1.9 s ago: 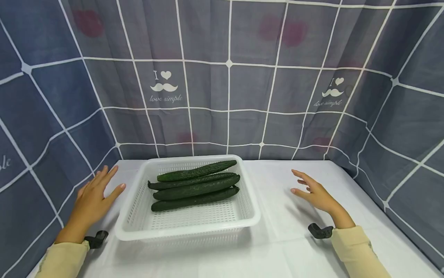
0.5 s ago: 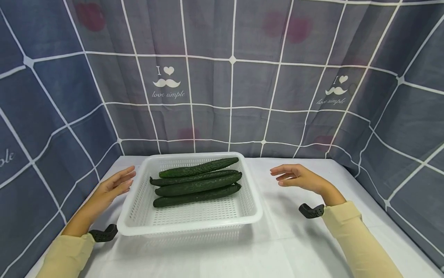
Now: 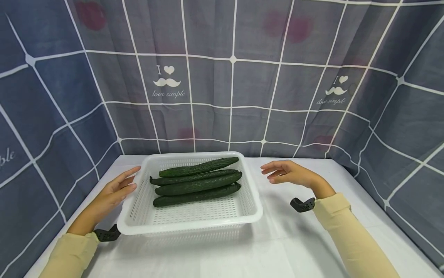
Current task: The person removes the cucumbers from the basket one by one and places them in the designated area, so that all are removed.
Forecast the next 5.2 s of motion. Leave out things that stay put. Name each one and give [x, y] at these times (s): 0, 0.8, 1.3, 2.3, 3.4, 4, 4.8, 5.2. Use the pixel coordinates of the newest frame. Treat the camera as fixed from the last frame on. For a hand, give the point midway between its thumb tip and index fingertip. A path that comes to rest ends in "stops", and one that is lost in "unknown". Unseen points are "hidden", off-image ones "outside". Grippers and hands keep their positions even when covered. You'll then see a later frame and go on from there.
right hand: [265, 177] [251, 169] [242, 165] [215, 163] [200, 177] [201, 184] [198, 187] [197, 186]

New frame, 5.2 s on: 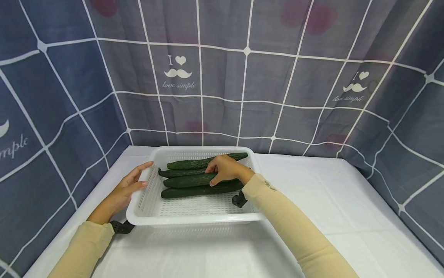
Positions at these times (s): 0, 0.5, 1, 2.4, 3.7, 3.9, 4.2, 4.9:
smooth dark green cucumber: [207, 180] [208, 177] [212, 169] [237, 161] [259, 161] [262, 162] [269, 163] [280, 166]
right hand: [205, 181] [206, 177] [209, 170] [237, 163] [262, 163] [267, 164] [273, 166] [283, 167]

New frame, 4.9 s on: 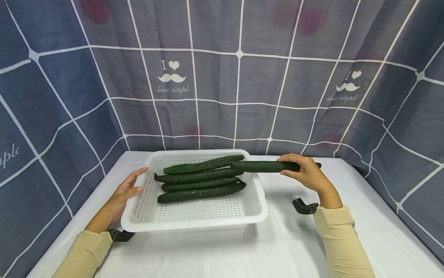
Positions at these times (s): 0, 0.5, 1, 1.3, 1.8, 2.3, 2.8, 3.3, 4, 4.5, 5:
smooth dark green cucumber: [275, 167] [282, 164] [292, 164] [297, 165] [292, 170] [289, 176] [286, 179] stops
right hand: [278, 168] [286, 166] [296, 166] [300, 167] [292, 172] [286, 178] [286, 180] [285, 180] [285, 174] [283, 168] [279, 166]

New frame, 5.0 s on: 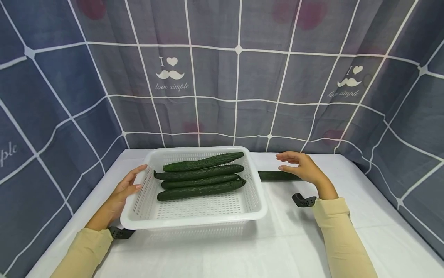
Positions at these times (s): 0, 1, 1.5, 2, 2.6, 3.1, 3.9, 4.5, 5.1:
right hand: [279, 163] [262, 170] [253, 162] [243, 156] [229, 149] [217, 147] [201, 147] [205, 157] [204, 165]

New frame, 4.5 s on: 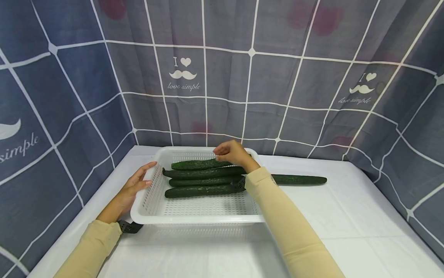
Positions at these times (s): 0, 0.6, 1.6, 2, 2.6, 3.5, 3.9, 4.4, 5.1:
bumpy cucumber with a lighter green tip: [212, 164] [212, 164] [212, 165] [213, 162] [213, 160] [225, 157] [233, 157] [248, 160] [269, 167]
right hand: [213, 157] [212, 165] [211, 166] [212, 164] [213, 162] [226, 159] [237, 159] [251, 162] [272, 169]

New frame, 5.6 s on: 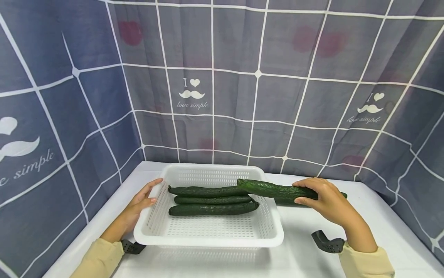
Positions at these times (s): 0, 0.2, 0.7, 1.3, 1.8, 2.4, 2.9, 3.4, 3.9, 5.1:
bumpy cucumber with a lighter green tip: [291, 192] [297, 194] [308, 192] [319, 193] [319, 196] [310, 201] [305, 206] stops
right hand: [295, 195] [301, 197] [313, 194] [323, 194] [324, 197] [312, 205] [307, 209] [305, 210] [305, 211] [298, 199]

